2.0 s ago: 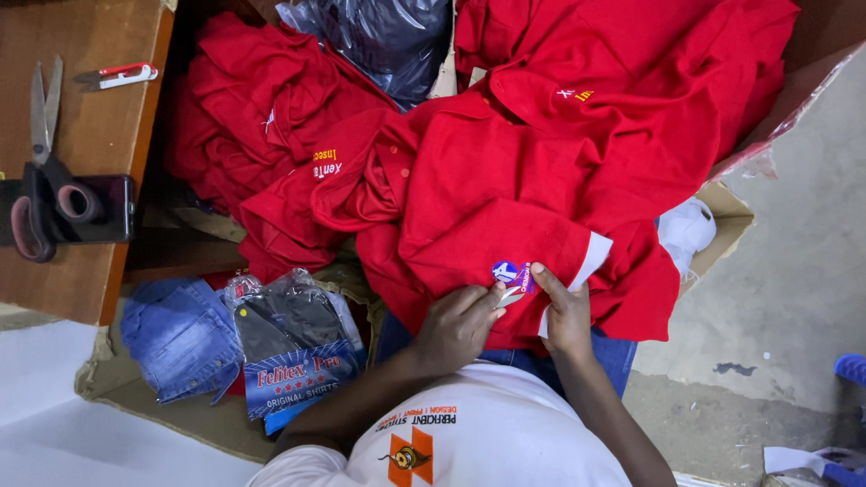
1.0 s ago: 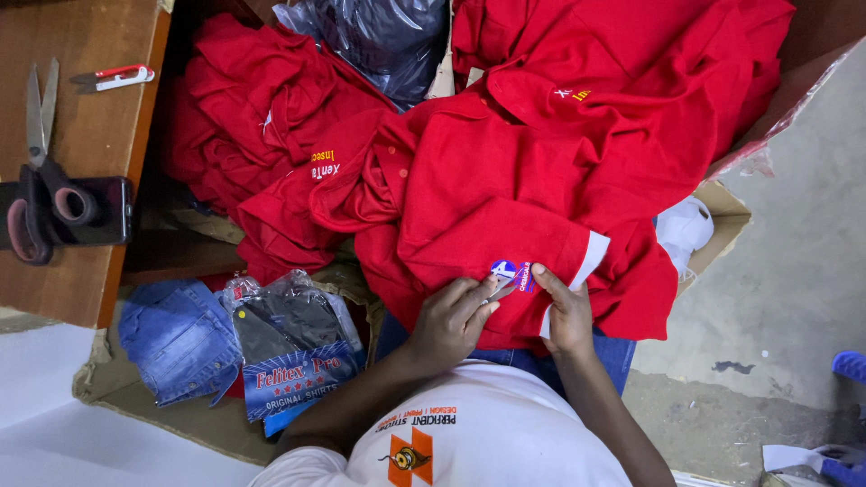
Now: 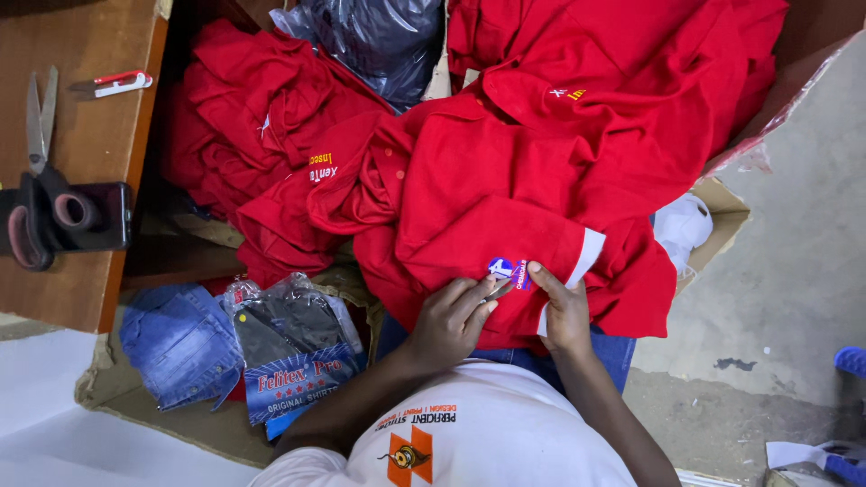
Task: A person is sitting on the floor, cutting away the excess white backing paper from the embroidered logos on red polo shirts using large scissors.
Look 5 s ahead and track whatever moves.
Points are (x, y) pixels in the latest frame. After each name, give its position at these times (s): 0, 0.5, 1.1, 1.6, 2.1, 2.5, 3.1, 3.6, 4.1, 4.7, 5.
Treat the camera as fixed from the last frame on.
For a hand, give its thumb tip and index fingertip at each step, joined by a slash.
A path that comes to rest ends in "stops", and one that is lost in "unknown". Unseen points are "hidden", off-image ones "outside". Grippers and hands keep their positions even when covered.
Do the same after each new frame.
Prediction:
small metal thread snips: (494, 291) (497, 291) (495, 288) (490, 280) (496, 286) (489, 289) (466, 307) (450, 298) (481, 290) stops
left hand: (494, 303)/(497, 281) (499, 304)/(501, 282) (495, 300)/(499, 278) (488, 296)/(493, 275) (496, 298)/(497, 282) (494, 300)/(494, 281) (496, 331)/(491, 291) (460, 298)/(469, 270) (484, 308)/(482, 275) (489, 304)/(487, 273) (488, 302)/(487, 276)
right hand: (529, 263)/(539, 244) (529, 263)/(540, 243) (530, 265)/(541, 246) (530, 266)/(540, 246) (531, 269)/(539, 250) (533, 269)/(544, 248) (535, 281)/(538, 260) (527, 277)/(526, 255) (526, 268)/(536, 245) stops

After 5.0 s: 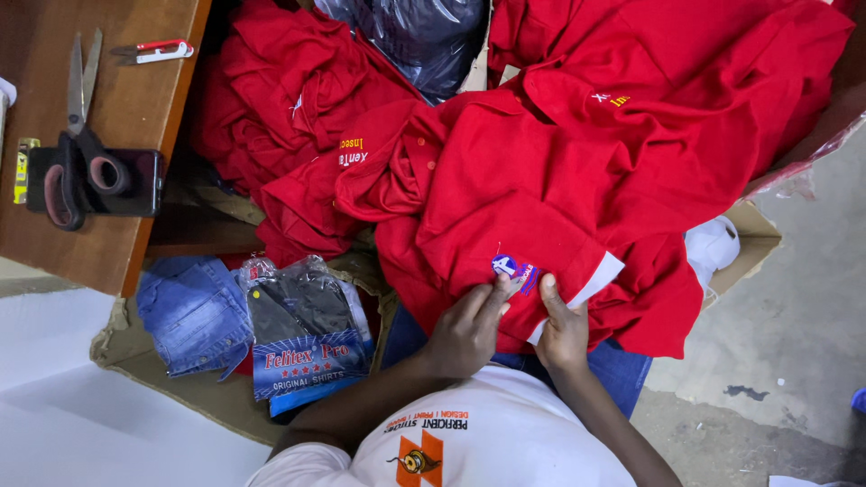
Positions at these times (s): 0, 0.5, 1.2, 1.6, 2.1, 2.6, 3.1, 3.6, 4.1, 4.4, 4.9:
small metal thread snips: (507, 289) (504, 288) (507, 288) (507, 287) (503, 287) (508, 290) (507, 287) (513, 317) (513, 313) stops
left hand: (509, 305)/(511, 279) (502, 303)/(500, 278) (507, 302)/(503, 276) (507, 302)/(505, 277) (502, 300)/(502, 278) (502, 300)/(500, 278) (504, 297)/(505, 278) (521, 326)/(520, 305) (518, 320)/(518, 303) (520, 320)/(518, 302) (517, 317)/(516, 295)

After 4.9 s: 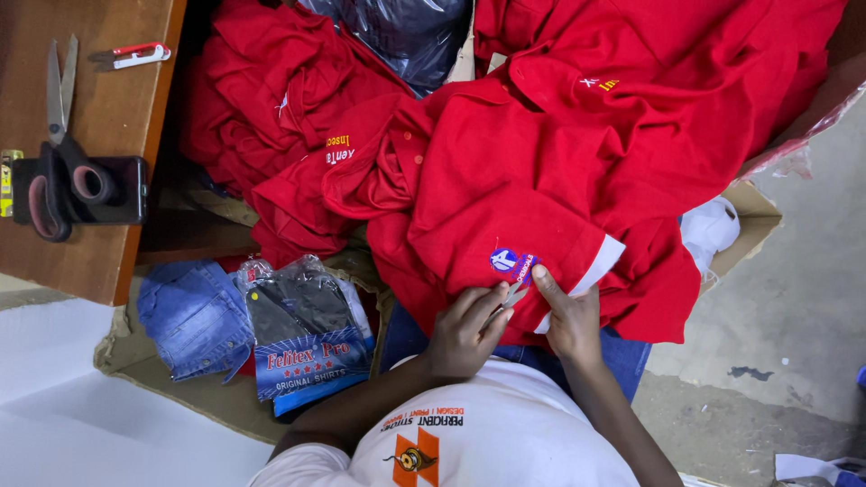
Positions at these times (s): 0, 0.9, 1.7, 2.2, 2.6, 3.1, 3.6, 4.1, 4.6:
small metal thread snips: (507, 302) (499, 309) (499, 305) (507, 297) (506, 298) (501, 297) (493, 275) (484, 268) (483, 268)
left hand: (510, 309)/(509, 287) (507, 315)/(506, 296) (505, 313)/(504, 293) (506, 308)/(508, 295) (506, 310)/(506, 294) (503, 306)/(503, 294) (492, 289)/(494, 267) (472, 279)/(488, 259) (473, 276)/(487, 256)
right hand: (534, 267)/(548, 242) (520, 293)/(534, 260) (510, 293)/(533, 256) (509, 291)/(530, 253) (508, 293)/(527, 255) (510, 296)/(530, 253) (560, 302)/(561, 273) (571, 289)/(561, 257) (571, 292)/(559, 260)

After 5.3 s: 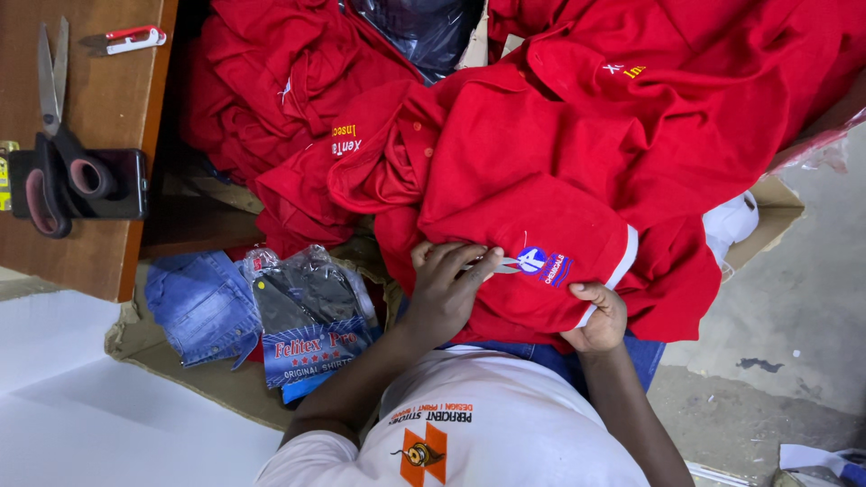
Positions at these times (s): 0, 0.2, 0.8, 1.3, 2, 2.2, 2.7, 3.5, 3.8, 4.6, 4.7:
small metal thread snips: (498, 265) (496, 264) (503, 265) (503, 264) (507, 266) (502, 264) (506, 265) (505, 264) (504, 263) (505, 300) (503, 294)
left hand: (487, 273)/(499, 252) (486, 272)/(498, 253) (483, 271)/(504, 257) (485, 269)/(500, 253) (492, 269)/(503, 255) (488, 270)/(500, 253) (485, 271)/(503, 253) (485, 273)/(504, 257) (489, 269)/(504, 253) (519, 341)/(538, 303) (539, 402)/(563, 378)
right hand: (579, 288)/(569, 255) (581, 290)/(570, 257) (574, 289)/(564, 256) (572, 293)/(564, 261) (568, 297)/(564, 266) (568, 295)/(564, 258) (569, 297)/(568, 263) (563, 295)/(560, 262) (565, 292)/(561, 257) (550, 291)/(552, 256) (553, 288)/(550, 269)

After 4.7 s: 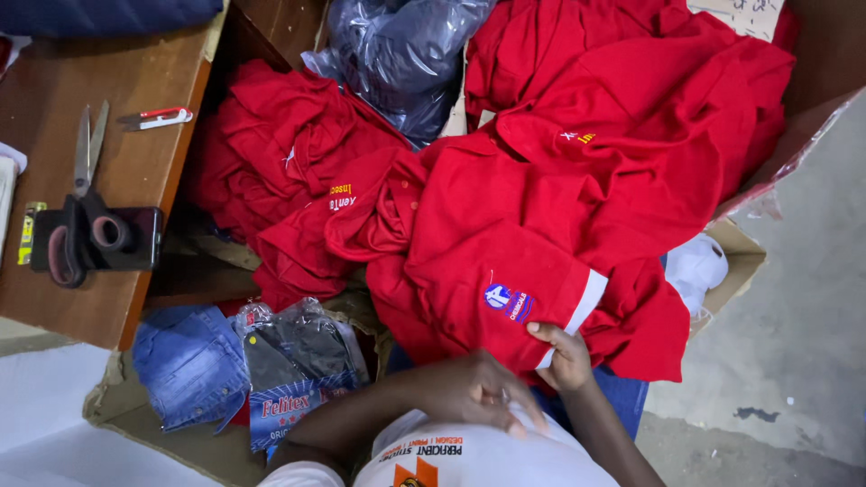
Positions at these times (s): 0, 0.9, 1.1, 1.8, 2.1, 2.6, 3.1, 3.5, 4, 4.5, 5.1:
small metal thread snips: (484, 327) (464, 276) (478, 275) (518, 270) (510, 275) (514, 272) (515, 270) (428, 229) (427, 188) (426, 139) (554, 292)
red polo shirt: (537, 230) (536, 225) (546, 219) (568, 223) (551, 232) (543, 231) (532, 236) (403, 289) stops
red polo shirt: (521, 51) (521, 51) (521, 51) (521, 51) (521, 51) (521, 51) (623, 31) (583, 125) (592, 145) (632, 94) (592, 197)
left hand: (520, 426)/(543, 404) (445, 271)/(447, 235) (530, 317)/(561, 303) (514, 249)/(527, 222) (519, 258)/(524, 226) (498, 250)/(525, 222) (496, 253)/(525, 224) (456, 231)/(461, 208) (493, 334)/(496, 339) (468, 133)/(465, 128) (555, 298)/(561, 267)
right hand: (534, 327)/(531, 309) (547, 307)/(534, 291) (535, 321)/(531, 290) (588, 188)/(579, 172) (575, 239)/(568, 247) (617, 140)/(644, 108) (648, 70)/(643, 67) (499, 276)/(530, 287) (650, 175)/(624, 180) (591, 183)/(607, 154) (544, 321)/(540, 332)

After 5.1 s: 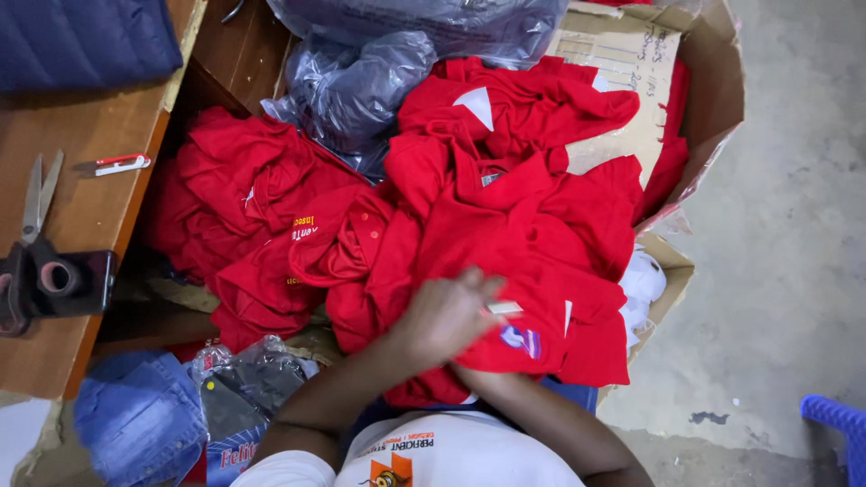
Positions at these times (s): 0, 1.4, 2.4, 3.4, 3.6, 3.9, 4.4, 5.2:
small metal thread snips: (498, 310) (438, 315) (451, 341) (448, 341) (448, 339) (453, 341) (448, 339) (449, 326)
red polo shirt: (514, 223) (435, 228) (438, 218) (442, 218) (443, 218) (444, 217) (446, 216) (451, 213)
left hand: (499, 315)/(502, 287) (436, 308)/(444, 298) (445, 353)/(454, 329) (444, 353)/(454, 329) (444, 352)/(453, 328) (445, 352)/(455, 329) (441, 350)/(450, 326) (443, 341)/(448, 320)
right hand: (494, 339)/(492, 350) (498, 280)/(488, 276) (473, 307)/(473, 300) (478, 307)/(476, 299) (478, 307)/(476, 298) (481, 308)/(480, 297) (483, 310)/(483, 297) (487, 313)/(485, 292)

